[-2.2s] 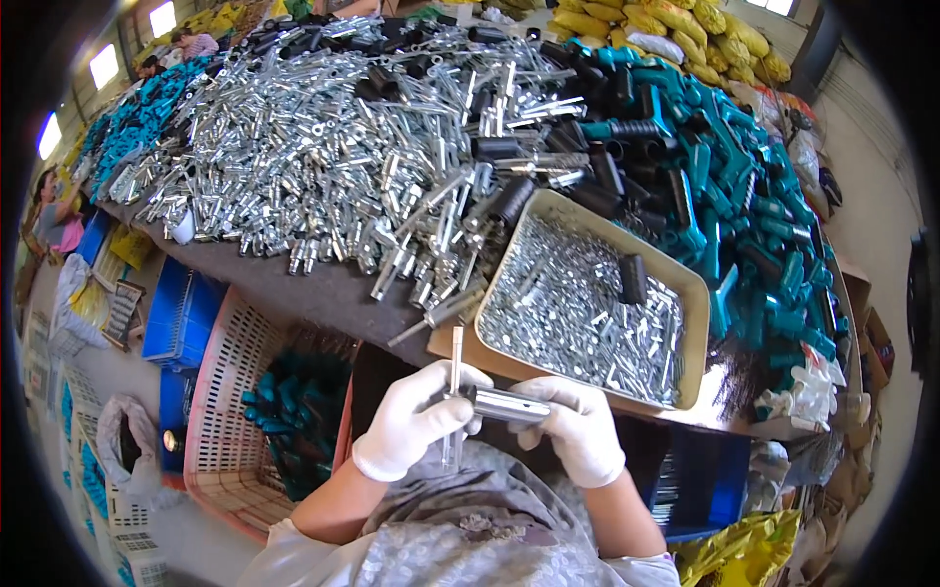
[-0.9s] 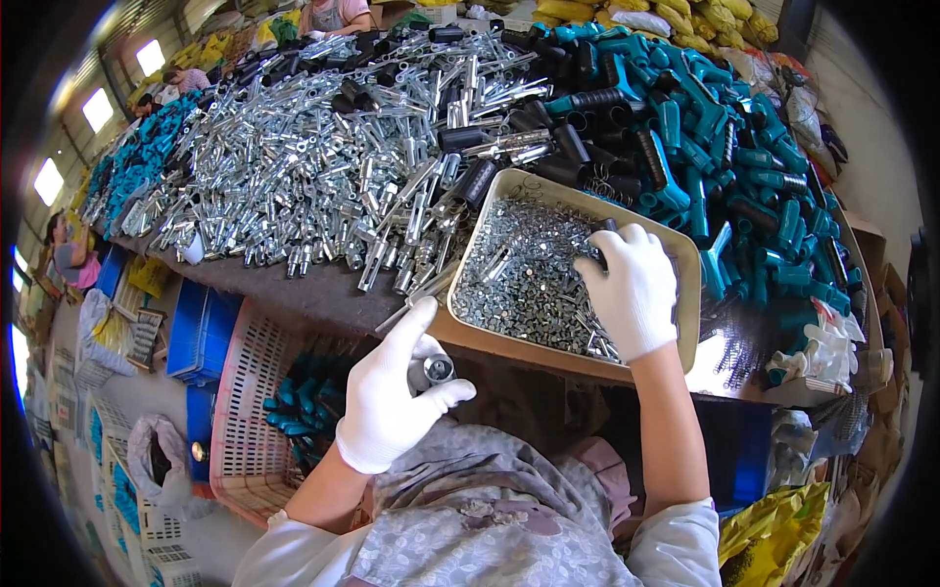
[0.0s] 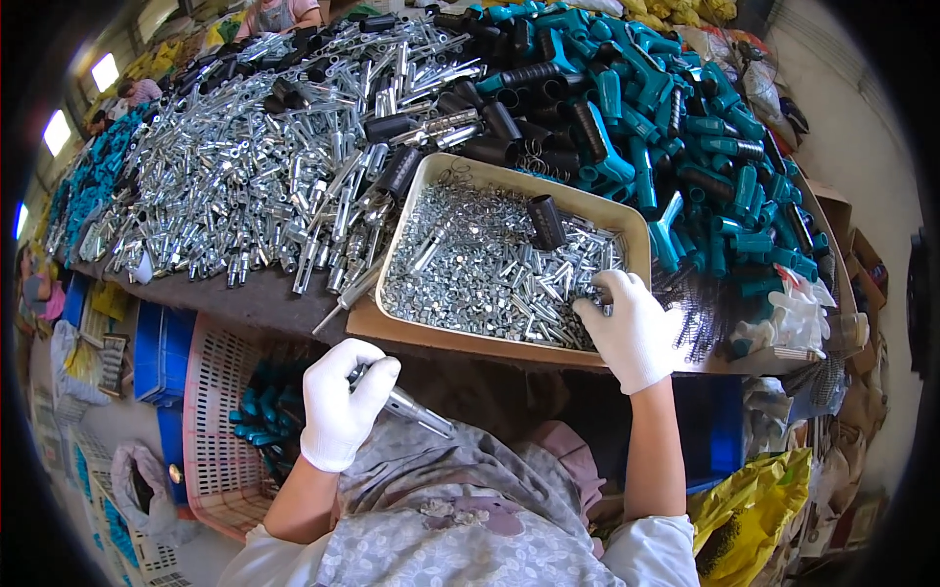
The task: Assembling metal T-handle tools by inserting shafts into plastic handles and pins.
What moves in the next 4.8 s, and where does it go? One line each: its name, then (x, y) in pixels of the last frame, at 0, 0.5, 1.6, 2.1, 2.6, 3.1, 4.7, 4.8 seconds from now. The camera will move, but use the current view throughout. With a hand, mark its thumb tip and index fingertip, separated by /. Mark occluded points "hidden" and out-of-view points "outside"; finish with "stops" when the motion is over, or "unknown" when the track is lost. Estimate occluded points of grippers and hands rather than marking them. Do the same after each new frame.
silver metal tube shaft assembly: (404, 405) (418, 389) (476, 434) (466, 423) (471, 423) (442, 398) (435, 434) (437, 434)
small coil spring: hidden (498, 412) hidden (499, 413) (510, 409) (487, 362) (487, 423) (491, 423)
thin metal rod: hidden hidden hidden hidden hidden (493, 421) (519, 417) (519, 418)
left hand: (389, 363)/(381, 368) (376, 332)/(386, 345) (474, 457)/(488, 418) (463, 441)/(455, 412) (468, 445)/(462, 415) (447, 429)/(434, 384) (433, 454)/(430, 421) (434, 455)/(433, 422)
right hand: (585, 304)/(602, 285) (537, 420)/(536, 395) (495, 446)/(488, 417) (647, 420)/(645, 415) (654, 411)/(655, 407) (502, 426)/(496, 406) (518, 427)/(520, 414) (516, 429)/(516, 416)

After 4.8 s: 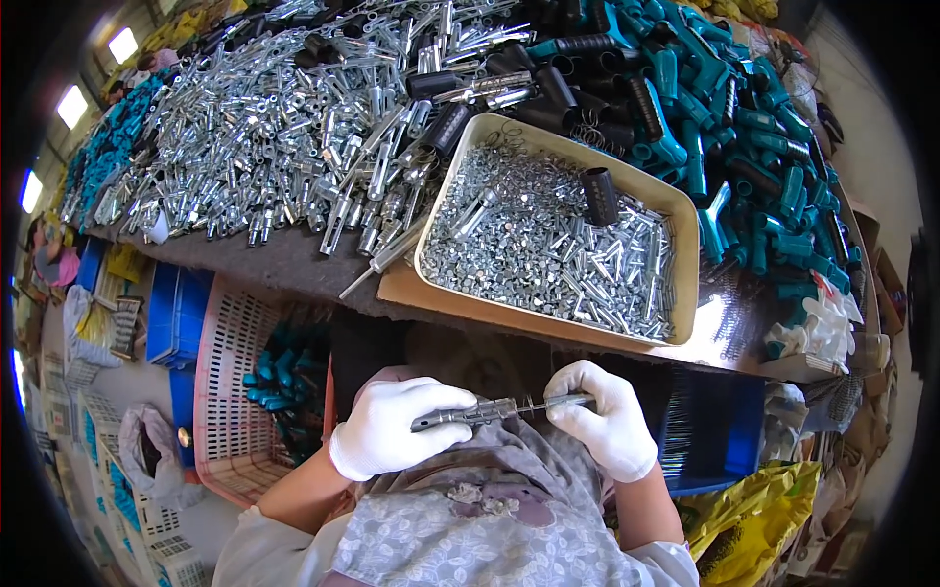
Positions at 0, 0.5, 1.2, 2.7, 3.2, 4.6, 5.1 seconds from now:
silver metal tube shaft assembly: (467, 414) (469, 415) (471, 426) (478, 407) (472, 405) (473, 403) (484, 406)
small coil spring: (526, 405) (528, 407) (523, 425) (523, 397) (516, 394) (522, 392) (532, 396)
thin metal rod: (555, 402) (559, 404) (544, 423) hidden hidden hidden hidden
teal plastic handle: hidden hidden hidden hidden hidden (688, 301) (741, 279)
right hand: (552, 414)/(552, 400) (557, 416)/(557, 400) (528, 435)/(537, 410) (774, 336)/(777, 336) (813, 258)/(823, 252) (823, 283)/(829, 270) (749, 303)/(764, 282)

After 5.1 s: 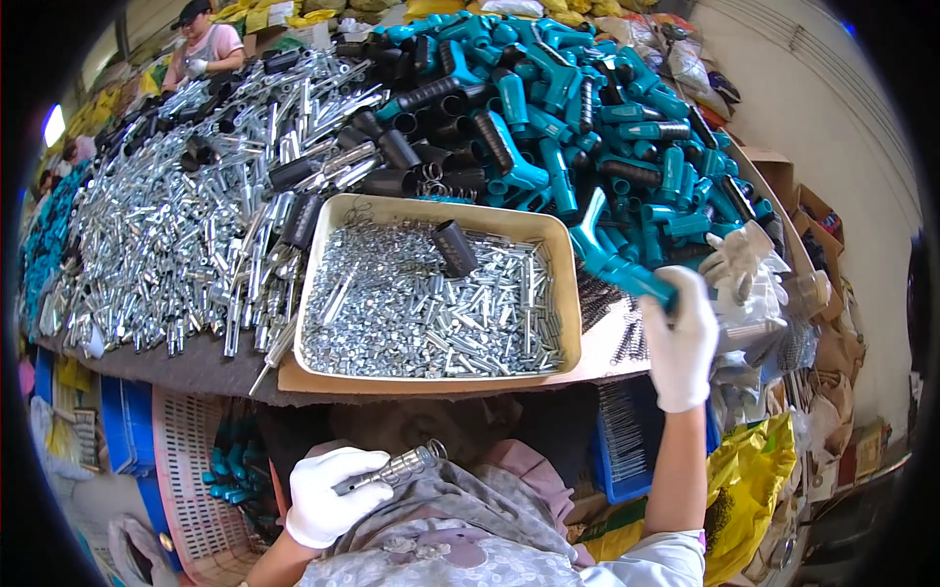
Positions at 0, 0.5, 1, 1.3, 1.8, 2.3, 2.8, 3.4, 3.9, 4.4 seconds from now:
silver metal tube shaft assembly: (394, 468) (378, 465) (378, 471) (389, 470) (373, 473) (383, 490) (375, 520) (404, 497) (426, 478) (418, 472)
teal plastic handle: (634, 279) (579, 335) (539, 397) (512, 451) (521, 419) (477, 472) (447, 507) (436, 494) (433, 476) (428, 471)
left hand: (391, 490)/(378, 462) (383, 488)/(371, 454) (382, 494)/(374, 462) (383, 492)/(375, 460) (375, 495)/(366, 464) (398, 522)/(391, 482) (405, 542)/(402, 492) (426, 517)/(425, 477) (421, 507)/(412, 462) (414, 503)/(405, 462)
right hand: (639, 304)/(651, 278) (535, 376)/(533, 339) (503, 467)/(510, 421) (473, 500)/(465, 461) (492, 475)/(484, 441) (471, 515)/(458, 462) (439, 529)/(427, 483) (441, 466)/(425, 431) (480, 311)/(486, 311) (463, 355)/(466, 349)

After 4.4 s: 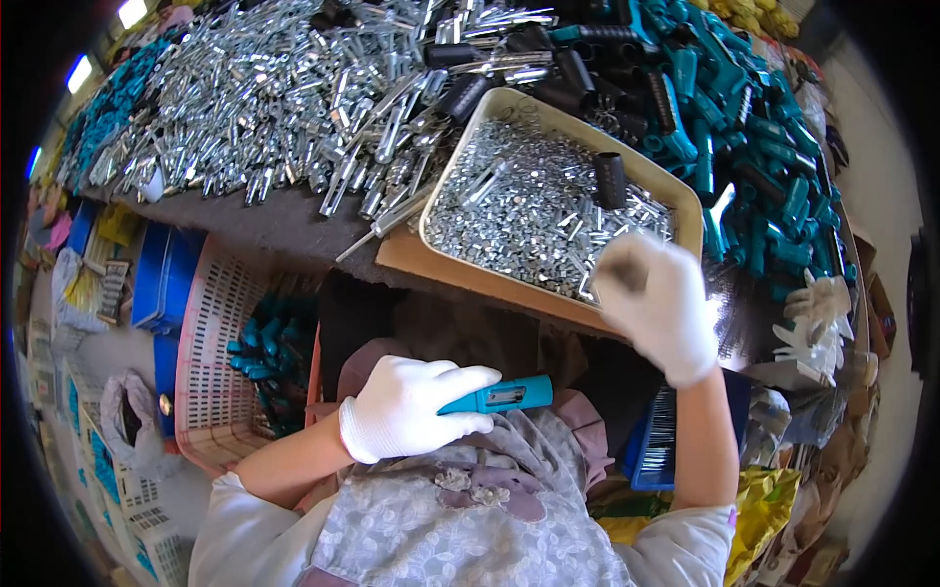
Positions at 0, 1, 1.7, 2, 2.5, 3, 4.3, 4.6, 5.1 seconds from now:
silver metal tube shaft assembly: (504, 395) hidden (440, 396) (433, 352) (396, 338) hidden hidden hidden hidden
teal plastic handle: (496, 396) (499, 414) (517, 405) (504, 395) (444, 392) (448, 396) (490, 365) (477, 385) (471, 387)
left hand: (486, 427)/(494, 380) (490, 439)/(503, 401) (453, 419)/(477, 377) (412, 331)/(436, 323) (374, 269)/(394, 319) (349, 270)/(370, 325) (451, 388)/(472, 328) (460, 397)/(496, 320) (475, 410)/(488, 341)
right hand: (598, 285)/(601, 281) (506, 438)/(512, 406) (527, 427)/(527, 393) (501, 434)/(508, 369) (431, 434)/(435, 414) (440, 423)/(442, 410) (512, 329)/(518, 320) (487, 375)/(498, 361) (504, 402)/(495, 365)

